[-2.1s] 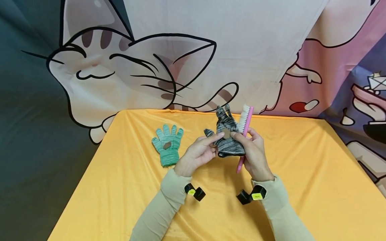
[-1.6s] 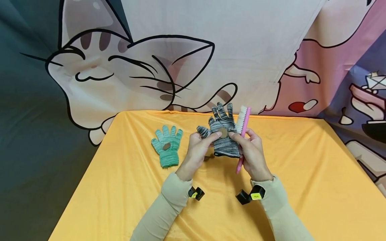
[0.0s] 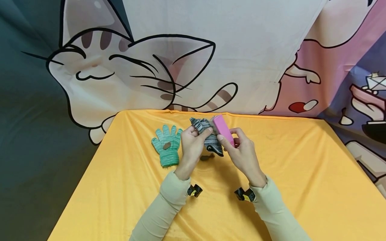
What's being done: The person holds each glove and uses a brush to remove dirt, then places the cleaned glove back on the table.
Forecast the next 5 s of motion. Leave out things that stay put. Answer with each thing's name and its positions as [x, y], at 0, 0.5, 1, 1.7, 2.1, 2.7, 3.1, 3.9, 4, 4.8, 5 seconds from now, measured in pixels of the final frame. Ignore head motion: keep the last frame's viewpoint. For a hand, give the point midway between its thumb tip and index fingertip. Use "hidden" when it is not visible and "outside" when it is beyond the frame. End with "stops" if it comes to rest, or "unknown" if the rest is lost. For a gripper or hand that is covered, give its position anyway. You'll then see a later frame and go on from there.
left hand: [210, 128] [204, 128] [216, 132] [211, 128] [204, 124] [212, 130] [217, 135] [205, 124] [204, 123] [216, 133] [212, 129]

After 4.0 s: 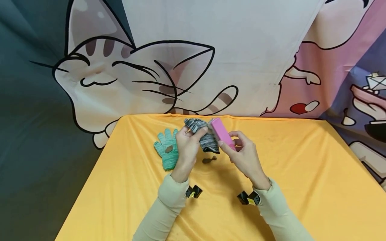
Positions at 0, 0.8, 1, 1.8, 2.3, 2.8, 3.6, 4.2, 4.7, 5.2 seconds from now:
gray striped knit glove: [204, 135] [213, 140] [210, 138] [204, 135] [215, 143] [218, 144] [203, 134] [201, 132] [216, 145] [213, 142]
left hand: [205, 126] [217, 135] [213, 131] [202, 125] [218, 134] [222, 135] [200, 125] [197, 123] [220, 135] [215, 133]

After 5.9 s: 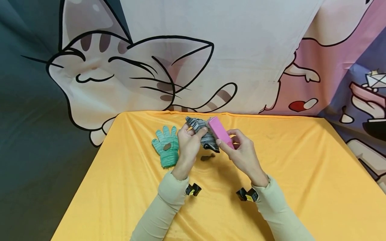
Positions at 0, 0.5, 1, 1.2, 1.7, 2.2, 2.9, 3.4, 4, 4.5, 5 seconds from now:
gray striped knit glove: [205, 134] [205, 133] [213, 140] [214, 142] [210, 140] [207, 136] [214, 143] [211, 141] [204, 131] [202, 131] [199, 130]
left hand: [203, 124] [202, 125] [214, 131] [216, 132] [210, 128] [206, 126] [215, 132] [211, 128] [202, 125] [199, 124] [195, 123]

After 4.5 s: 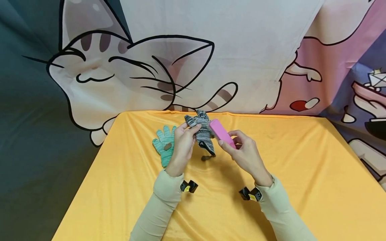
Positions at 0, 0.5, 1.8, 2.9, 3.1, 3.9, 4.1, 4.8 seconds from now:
gray striped knit glove: [202, 131] [200, 131] [195, 128] [199, 130] [195, 131] [192, 145] stops
left hand: [199, 124] [195, 123] [186, 119] [186, 120] [187, 124] [187, 139] [187, 140] [181, 138]

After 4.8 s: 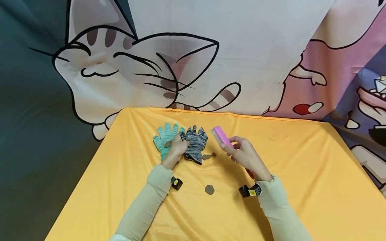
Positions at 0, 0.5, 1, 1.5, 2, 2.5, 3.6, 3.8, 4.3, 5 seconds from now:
green knit glove: [167, 142] [167, 142] [171, 144] [173, 142] [173, 142] [174, 141] [192, 132] [196, 135] [205, 133] [210, 133]
pink brush with white bristles: [224, 140] [223, 140] [224, 140] [217, 144] [210, 146] [208, 148] [219, 138] [219, 137] [226, 131] [230, 130]
left hand: [183, 137] [177, 137] [158, 142] [169, 143] [169, 141] [171, 142] [190, 128] [198, 129] [213, 128] [212, 127]
right hand: [223, 145] [222, 146] [223, 146] [215, 149] [208, 152] [205, 153] [216, 142] [217, 141] [223, 136] [228, 136]

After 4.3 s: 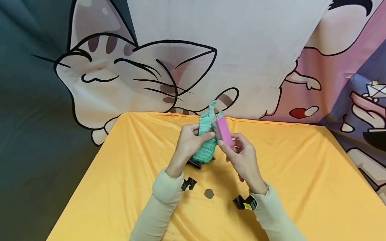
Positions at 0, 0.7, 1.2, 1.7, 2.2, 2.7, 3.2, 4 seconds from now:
green knit glove: [207, 136] [208, 137] [209, 139] [210, 141] [210, 140] [208, 136] [216, 143] [207, 137]
pink brush with white bristles: [225, 135] [229, 134] [228, 132] [227, 134] [230, 135] [233, 133] [231, 132] [226, 136]
left hand: [213, 132] [211, 130] [213, 132] [215, 132] [213, 129] [210, 128] [222, 139] [207, 126]
right hand: [222, 139] [227, 139] [226, 136] [226, 141] [228, 141] [231, 138] [229, 136] [223, 141]

